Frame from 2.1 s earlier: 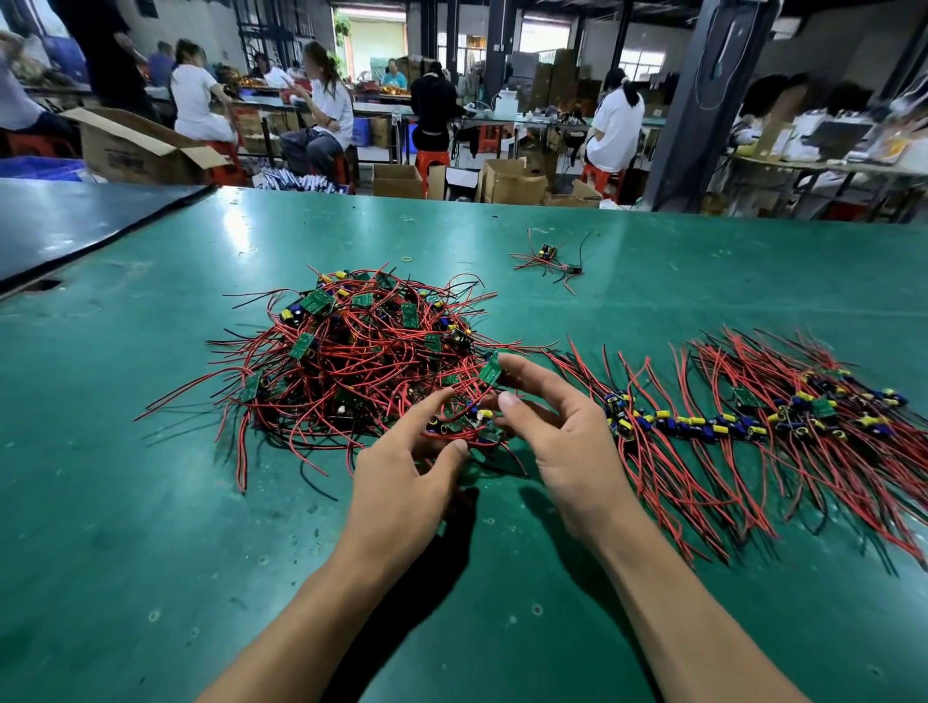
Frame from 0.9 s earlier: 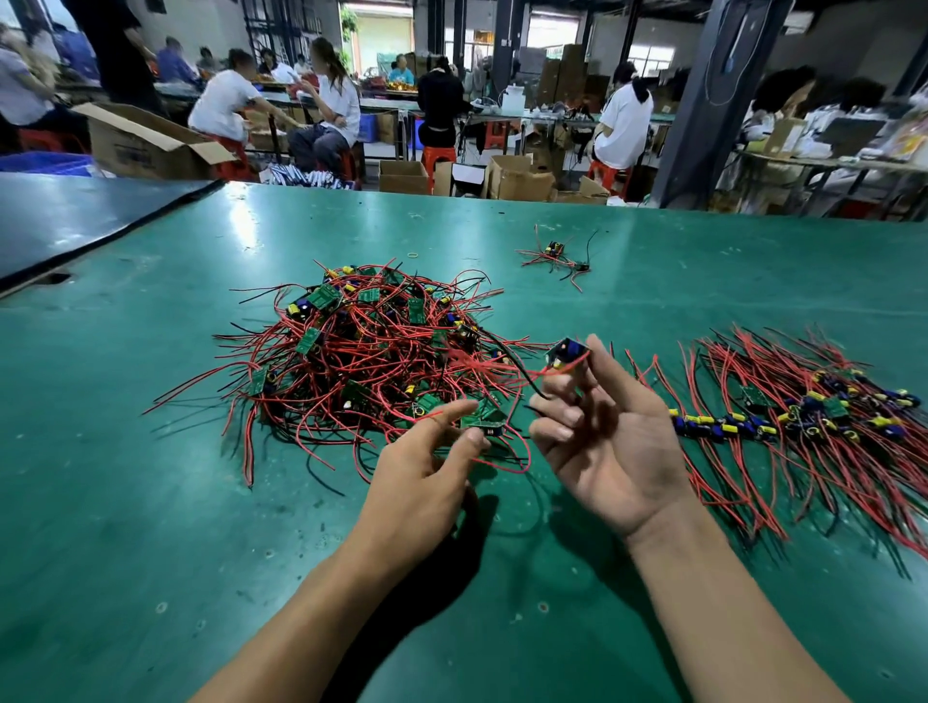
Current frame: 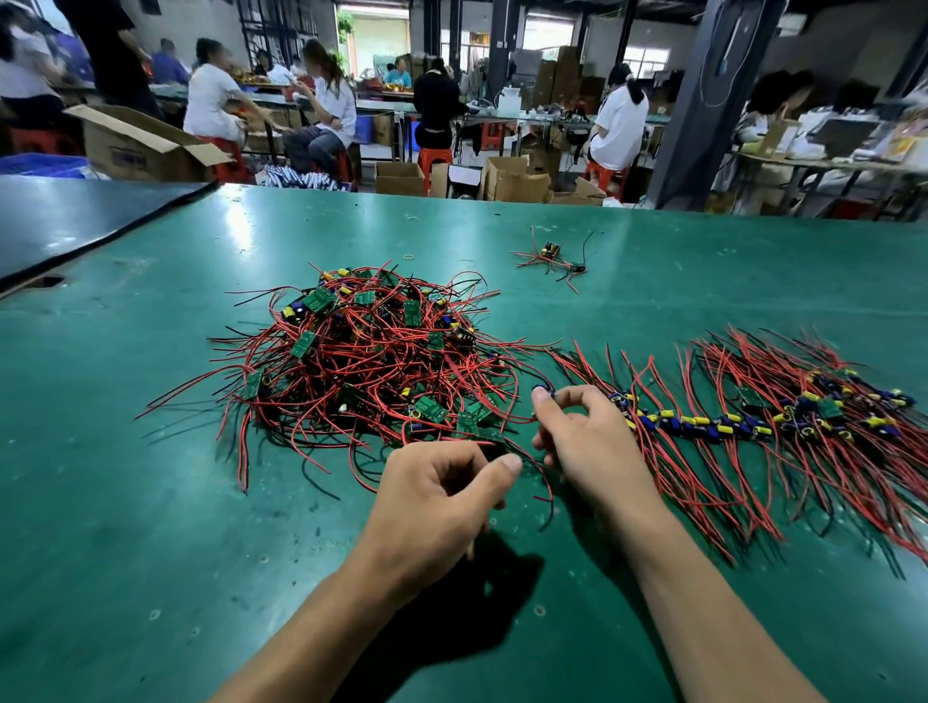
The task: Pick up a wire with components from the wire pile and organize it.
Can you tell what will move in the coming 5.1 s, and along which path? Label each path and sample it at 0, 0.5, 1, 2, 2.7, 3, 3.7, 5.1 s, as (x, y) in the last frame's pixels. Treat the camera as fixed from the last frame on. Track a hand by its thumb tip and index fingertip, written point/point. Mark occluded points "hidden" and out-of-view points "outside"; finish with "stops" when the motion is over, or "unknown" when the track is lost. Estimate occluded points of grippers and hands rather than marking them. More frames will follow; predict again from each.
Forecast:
small circuit board with red and black wires: (552, 396) (554, 384) (534, 408) (498, 464) (493, 474) (492, 507) (480, 515) (484, 527)
left hand: (517, 456)/(495, 504) (481, 432)/(487, 451) (490, 433)/(484, 450) (490, 430)/(496, 426) (508, 492)/(523, 460) (508, 462)/(518, 467) (509, 472)/(518, 484) (508, 483)/(516, 492)
right hand: (534, 384)/(543, 407) (555, 372)/(534, 373) (528, 394)/(527, 405) (474, 419)/(507, 462) (494, 433)/(513, 425) (481, 438)/(517, 433) (496, 411)/(480, 432) (512, 393)/(501, 428)

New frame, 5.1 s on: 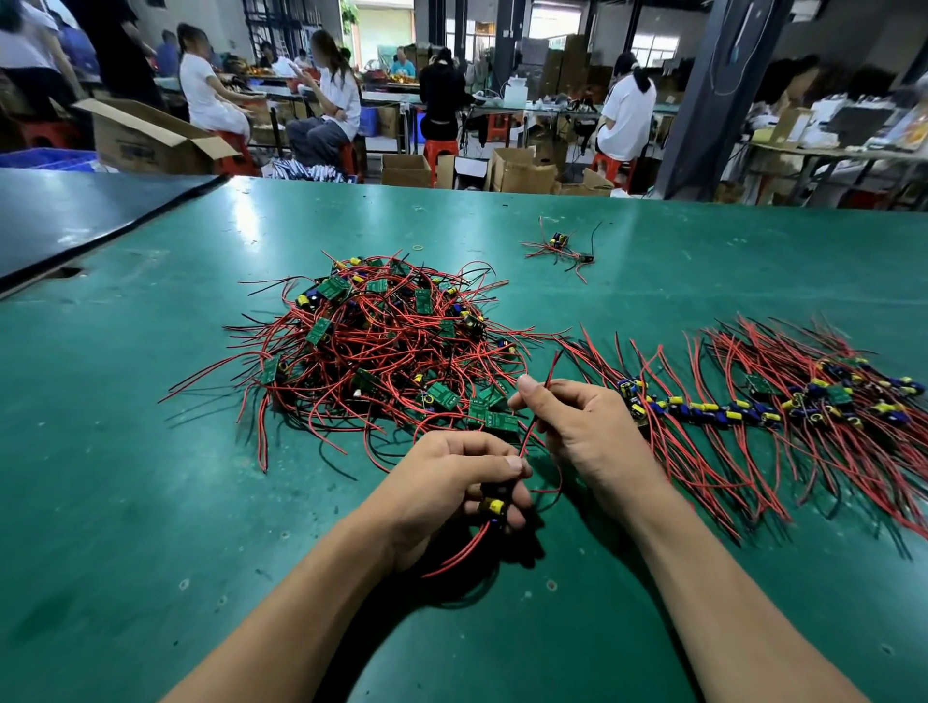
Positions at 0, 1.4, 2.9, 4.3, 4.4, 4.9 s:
small circuit board with red and black wires: (496, 506) (480, 496) (492, 518) (506, 386) (500, 403) (505, 451)
left hand: (519, 464)/(527, 472) (509, 442)/(522, 463) (535, 462)/(547, 486) (479, 396)/(489, 392) (482, 389)/(508, 413) (504, 434)/(506, 426)
right hand: (523, 376)/(512, 411) (491, 414)/(480, 414) (571, 356)/(550, 398) (512, 367)/(487, 398) (497, 379)/(480, 412) (485, 391)/(461, 410)

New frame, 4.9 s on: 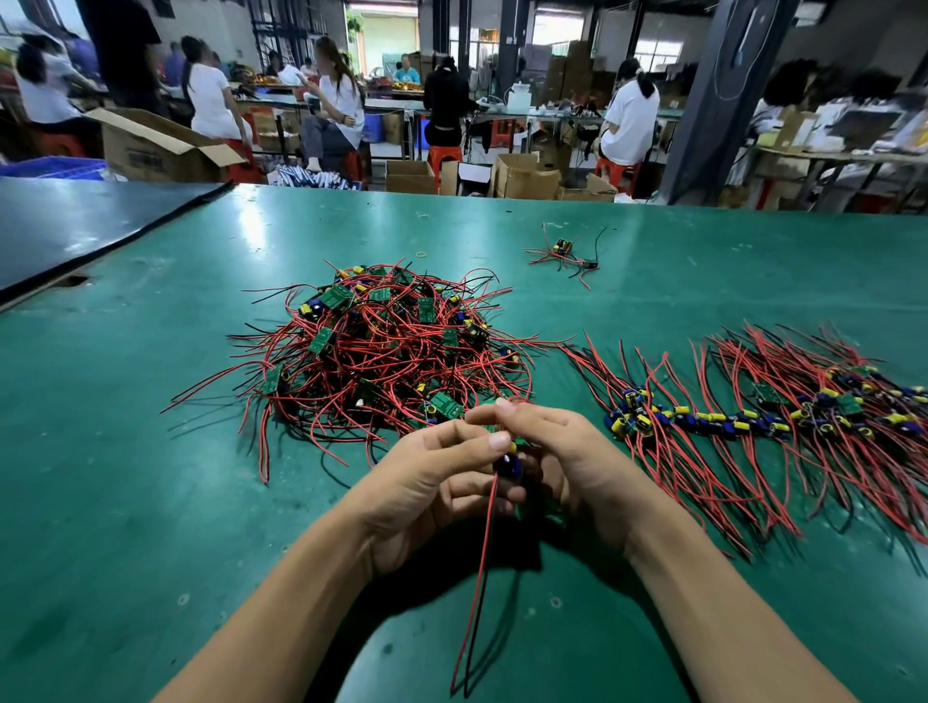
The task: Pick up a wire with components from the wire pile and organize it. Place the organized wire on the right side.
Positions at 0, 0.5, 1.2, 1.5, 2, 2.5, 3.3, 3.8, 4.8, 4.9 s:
small circuit board with red and black wires: (509, 465) (524, 477) (496, 510) (504, 519) (482, 503) (478, 507) (479, 497) (485, 514) (656, 402) (663, 406)
left hand: (508, 448)/(510, 439) (522, 470)/(537, 457) (508, 471)/(510, 492) (522, 483)/(522, 493) (508, 448)/(515, 470) (522, 463)/(518, 484) (514, 451)/(513, 470) (534, 479)/(524, 503) (493, 451)/(505, 434) (490, 455)/(502, 438)
right hand: (488, 403)/(464, 422) (510, 406)/(486, 421) (486, 420)/(505, 482) (531, 387)/(510, 437) (483, 404)/(459, 448) (541, 375)/(516, 421) (503, 389)/(475, 436) (621, 368)/(575, 400) (632, 388)/(655, 357) (581, 401)/(591, 368)

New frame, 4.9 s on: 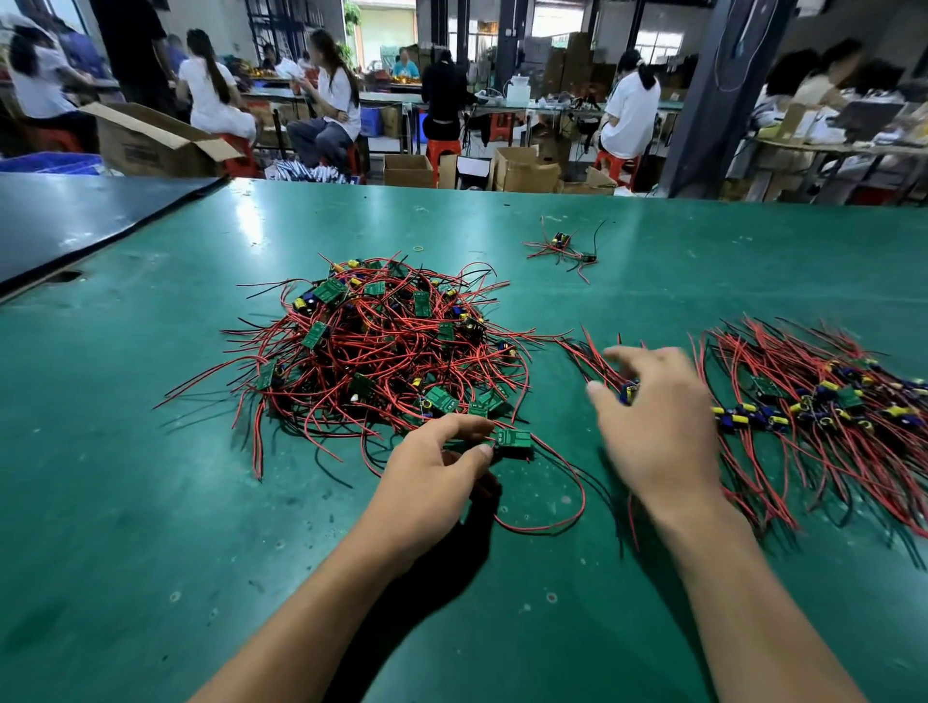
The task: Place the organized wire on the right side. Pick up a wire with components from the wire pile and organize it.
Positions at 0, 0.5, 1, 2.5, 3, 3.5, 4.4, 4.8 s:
small circuit board with red and black wires: (660, 398) (687, 416) stops
small circuit board with red and black wires: (512, 441) (477, 418) (490, 424) (474, 473) (492, 492) (488, 494) (483, 499) (477, 485)
left hand: (486, 448)/(498, 431) (460, 412)/(472, 425) (487, 418)/(494, 417) (489, 429)/(512, 436) (513, 452)/(523, 470) (511, 457)/(522, 477) (517, 455)/(528, 479) (497, 439)/(512, 460)
right hand: (578, 393)/(588, 361) (526, 403)/(519, 390) (491, 397)/(490, 403) (476, 403)/(462, 429) (537, 366)/(510, 397) (558, 353)/(531, 407) (567, 359)/(565, 402) (505, 379)/(479, 426)

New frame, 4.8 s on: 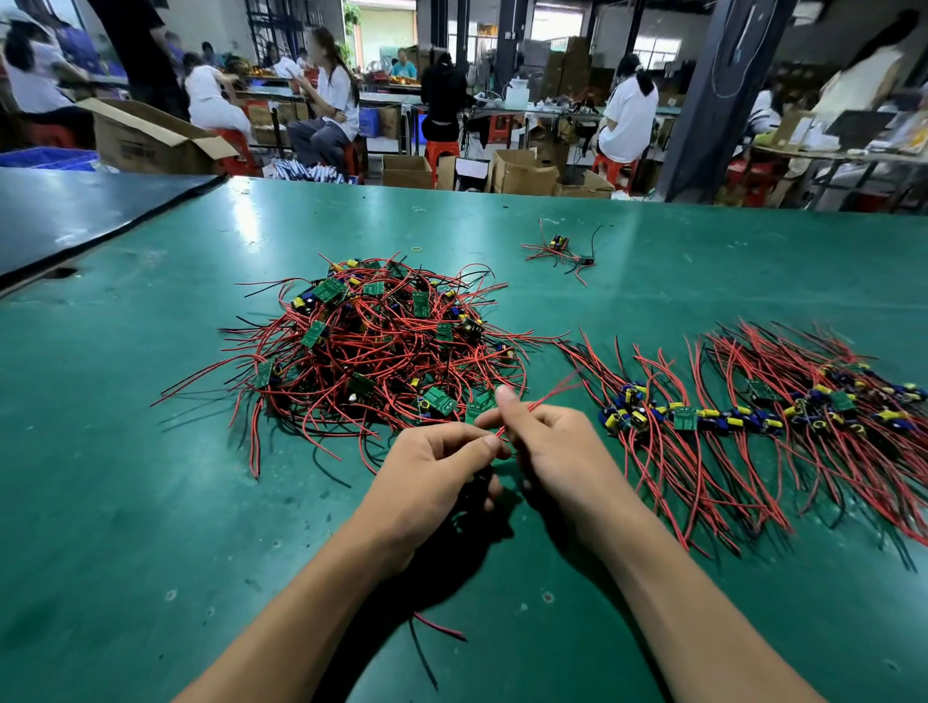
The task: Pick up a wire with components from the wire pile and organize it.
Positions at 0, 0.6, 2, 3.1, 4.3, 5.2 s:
small circuit board with red and black wires: (476, 486) (477, 495) (482, 433) (491, 474) (475, 483) (492, 503)
left hand: (495, 439)/(510, 461) (512, 453)/(519, 475) (485, 402)/(510, 422) (502, 443)/(516, 452) (506, 446)/(518, 459) (520, 447)/(534, 466)
right hand: (503, 380)/(477, 427) (572, 367)/(538, 390) (488, 411)/(488, 429) (493, 391)/(465, 413) (483, 406)/(449, 419) (517, 379)/(501, 403)

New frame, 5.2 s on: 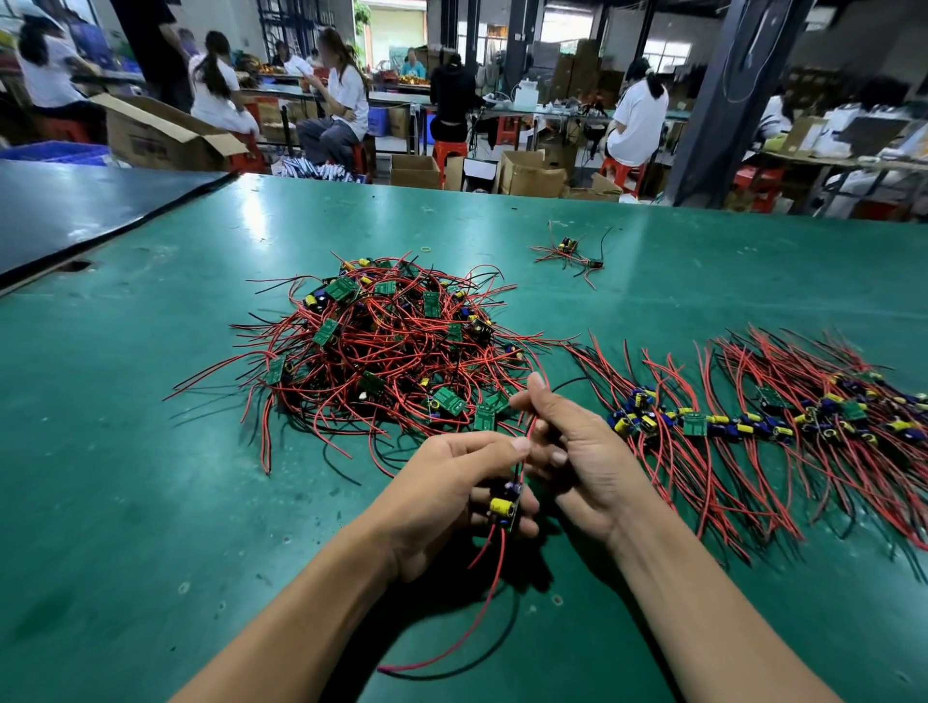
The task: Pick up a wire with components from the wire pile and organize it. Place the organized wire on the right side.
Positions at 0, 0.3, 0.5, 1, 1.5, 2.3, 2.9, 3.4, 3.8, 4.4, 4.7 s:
small circuit board with red and black wires: (503, 504) (475, 502) (473, 503) (465, 498) (483, 471) (474, 469) (473, 466) (478, 476) (465, 441) (616, 384) (642, 402)
left hand: (532, 449)/(545, 469) (515, 443)/(528, 455) (525, 453)/(531, 468) (517, 449)/(528, 466) (517, 455)/(521, 473) (514, 454)/(521, 473) (514, 455)/(522, 476) (491, 427)/(510, 428) (433, 370)/(469, 374) (480, 429)/(488, 407) (473, 438)/(475, 400)
right hand: (529, 382)/(512, 405) (508, 397)/(495, 419) (494, 414)/(466, 417) (540, 379)/(514, 396) (558, 376)/(530, 407) (544, 392)/(522, 409) (573, 369)/(541, 405) (557, 358)/(527, 405) (464, 440)/(495, 436) (611, 382)/(625, 382) (535, 405)/(536, 382)

